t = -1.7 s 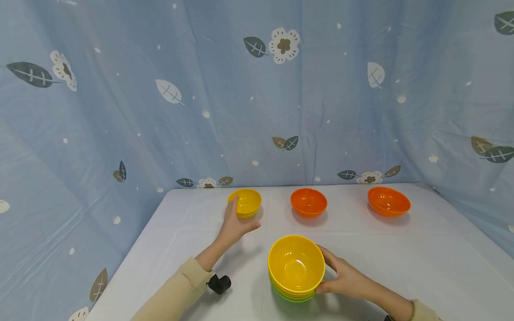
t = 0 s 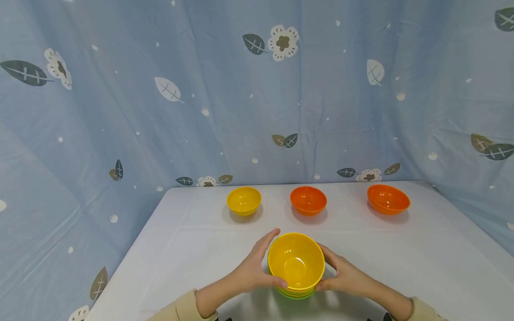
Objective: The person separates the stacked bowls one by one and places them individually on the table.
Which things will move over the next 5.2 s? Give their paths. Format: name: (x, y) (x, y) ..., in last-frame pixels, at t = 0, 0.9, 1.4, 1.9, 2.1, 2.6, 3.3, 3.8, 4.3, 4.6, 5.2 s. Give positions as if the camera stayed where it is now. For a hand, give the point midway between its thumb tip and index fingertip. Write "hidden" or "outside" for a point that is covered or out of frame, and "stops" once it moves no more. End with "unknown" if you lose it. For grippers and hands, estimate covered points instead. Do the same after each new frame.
yellow plastic bowl: (296, 262) (296, 261) (295, 261) (295, 258) (295, 257) (290, 251) (281, 243) (271, 237) (258, 231) (249, 228) (229, 218)
left hand: (284, 255) (286, 260) (286, 258) (285, 255) (284, 253) (280, 248) (270, 240) (259, 236) (246, 231) (237, 228) (217, 220)

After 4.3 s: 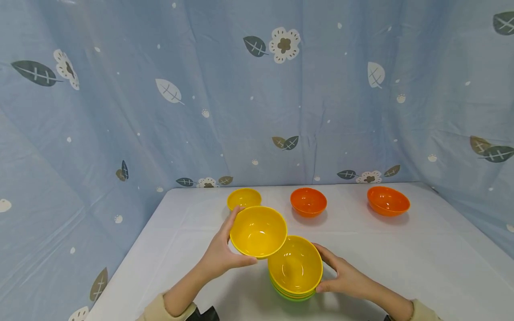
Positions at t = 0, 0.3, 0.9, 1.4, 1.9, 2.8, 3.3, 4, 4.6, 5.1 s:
yellow plastic bowl: (259, 232) (249, 228) (230, 219) (221, 215) (216, 211) (206, 206) (203, 205) (200, 203) stops
left hand: (247, 231) (238, 228) (218, 220) (209, 215) (203, 212) (194, 207) (191, 205) (188, 202) (184, 202) (184, 203)

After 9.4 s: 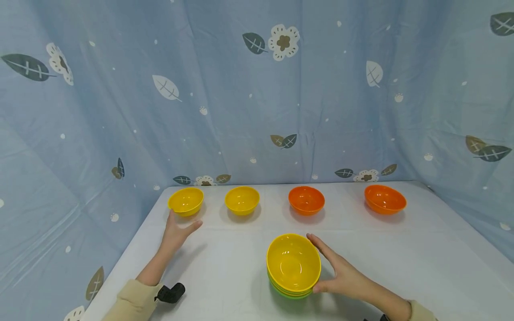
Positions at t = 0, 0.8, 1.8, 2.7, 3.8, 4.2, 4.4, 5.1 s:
yellow plastic bowl: (294, 263) (294, 263) (294, 263) (294, 264) (296, 262) (300, 257) (303, 255) (322, 244)
left hand: (181, 216) (210, 230) (250, 243) (281, 266) (284, 265) (284, 265) (283, 265) (279, 266)
right hand: (308, 261) (304, 263) (304, 263) (302, 264) (304, 260) (308, 255) (312, 253) (330, 242)

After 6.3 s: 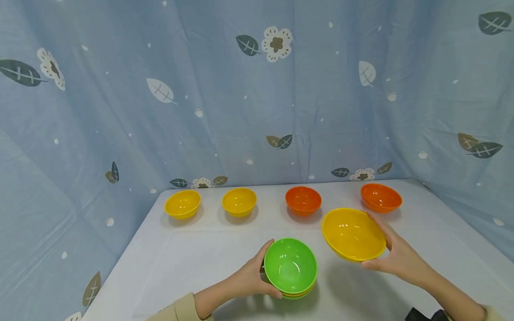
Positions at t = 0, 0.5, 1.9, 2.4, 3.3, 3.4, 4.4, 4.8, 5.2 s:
yellow plastic bowl: (354, 235) (364, 237) (391, 242) (401, 244) (415, 250) (417, 251) (422, 255) stops
right hand: (364, 235) (376, 239) (403, 243) (414, 245) (430, 252) (431, 252) (436, 257) stops

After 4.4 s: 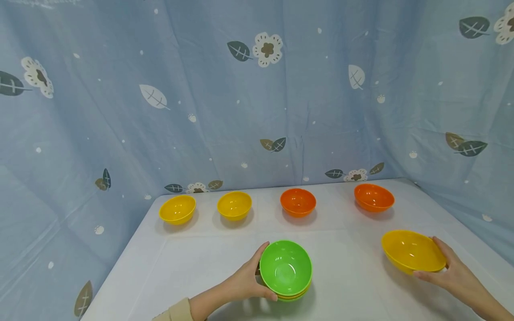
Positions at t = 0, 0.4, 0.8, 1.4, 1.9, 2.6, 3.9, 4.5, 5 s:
right hand: (427, 254) (426, 256) (427, 257) (424, 259) (424, 258) (418, 251) (358, 246) (336, 252) (319, 262)

